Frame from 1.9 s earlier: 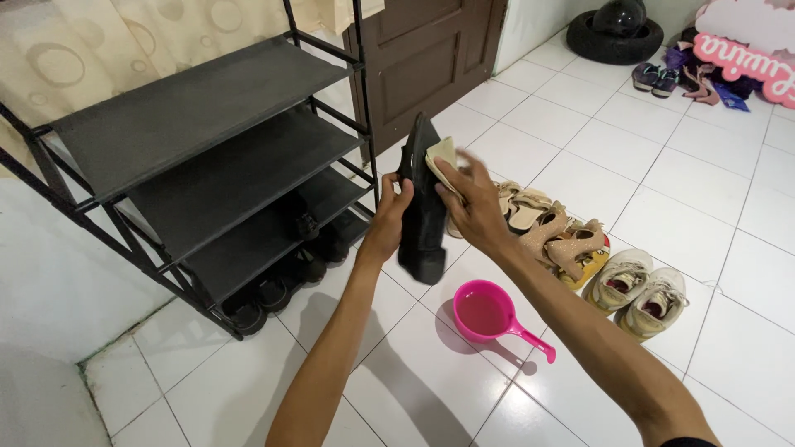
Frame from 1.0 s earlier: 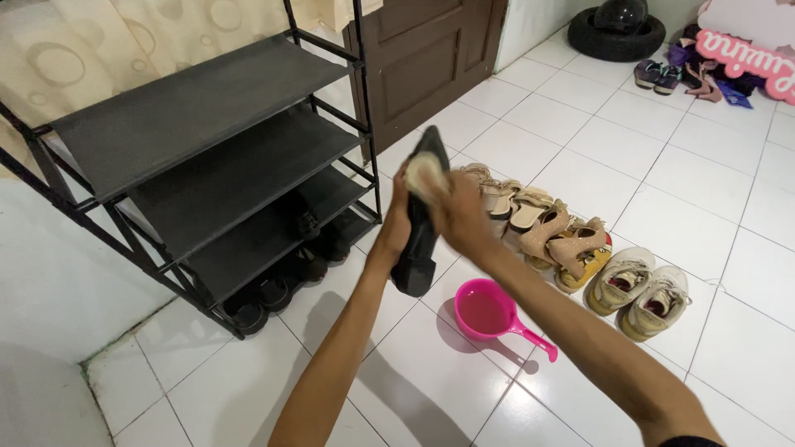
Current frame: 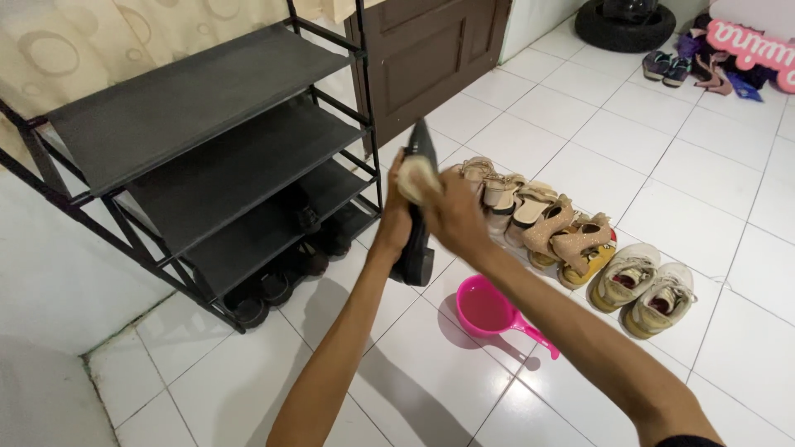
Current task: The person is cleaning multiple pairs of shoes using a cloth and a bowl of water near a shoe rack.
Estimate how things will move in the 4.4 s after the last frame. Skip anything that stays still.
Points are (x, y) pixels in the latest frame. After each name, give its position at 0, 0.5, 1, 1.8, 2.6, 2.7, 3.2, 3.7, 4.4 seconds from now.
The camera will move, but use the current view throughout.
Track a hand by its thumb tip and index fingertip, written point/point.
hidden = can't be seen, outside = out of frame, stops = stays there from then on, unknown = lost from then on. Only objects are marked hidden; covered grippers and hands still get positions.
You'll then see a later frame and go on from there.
black pointed low-heeled shoe: (416, 207) (429, 220) (433, 224) (425, 217) (414, 203) (413, 202) (412, 190) (412, 180) (407, 178)
folded beige cloth: (417, 180) (440, 156) (445, 141) (448, 172) (439, 184) (437, 190) (416, 215) (418, 215) (421, 222)
left hand: (403, 173)/(403, 151) (414, 188)/(419, 163) (420, 195)/(425, 166) (402, 189)/(403, 164) (387, 173)/(388, 149) (385, 175)/(384, 152) (398, 175)/(391, 157) (402, 168)/(389, 149) (387, 168)/(385, 147)
right hand: (425, 196)/(411, 176) (438, 174)/(428, 151) (446, 151)/(437, 141) (443, 182)/(437, 185) (437, 203)/(433, 183) (436, 205)/(431, 188) (424, 228)/(409, 215) (426, 234)/(410, 219) (430, 235)/(413, 223)

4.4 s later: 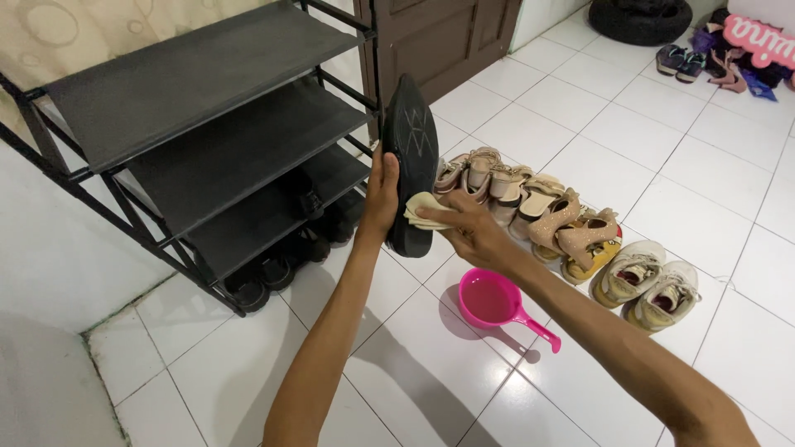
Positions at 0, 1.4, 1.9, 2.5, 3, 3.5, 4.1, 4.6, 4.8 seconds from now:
black pointed low-heeled shoe: (412, 165) (403, 159) (409, 149) (402, 153) (403, 155) (420, 161) (411, 156) (403, 158) (399, 158)
folded beige cloth: (425, 210) (428, 211) (426, 208) (457, 193) (433, 224) (423, 211) (438, 192) (446, 198) (427, 238)
left hand: (392, 153)/(390, 132) (389, 138)/(378, 131) (393, 133)/(382, 117) (386, 123)/(374, 115) (399, 131)/(381, 121) (428, 136)/(401, 128) (404, 129)/(387, 116) (392, 127)/(374, 121) (385, 128)/(365, 126)
right hand: (434, 224)/(417, 211) (437, 227)/(422, 209) (437, 221)/(420, 206) (467, 207)/(453, 191) (444, 236)/(426, 222) (438, 223)/(420, 208) (445, 209)/(435, 191) (445, 215)/(439, 198) (436, 254)/(419, 238)

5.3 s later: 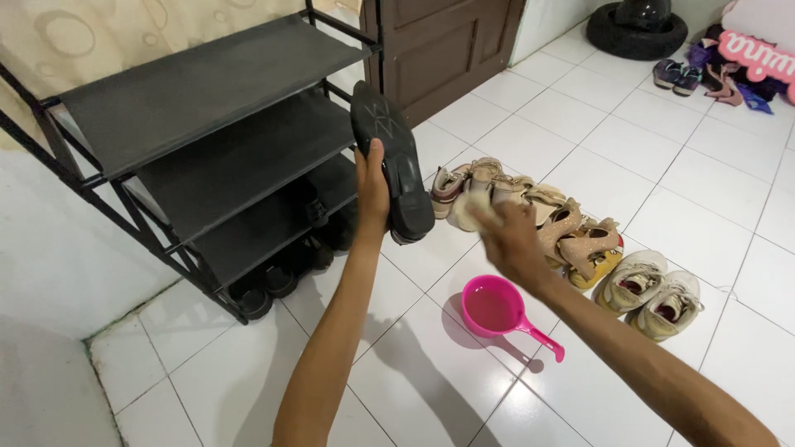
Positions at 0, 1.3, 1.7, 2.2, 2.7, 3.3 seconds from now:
black pointed low-heeled shoe: (395, 163) (399, 157) (428, 177) (428, 175) (432, 190) (371, 200)
folded beige cloth: (472, 209) (435, 234) (425, 189) (424, 204) (452, 125) (407, 231)
left hand: (382, 125)/(365, 126) (380, 134)/(369, 124) (409, 161)/(423, 154) (410, 165)/(424, 156) (415, 170)/(438, 172) (378, 191)/(338, 186)
right hand: (481, 225)/(465, 205) (448, 247)/(438, 245) (443, 202)/(435, 202) (442, 218)/(422, 209) (456, 139)/(446, 129) (394, 237)/(407, 205)

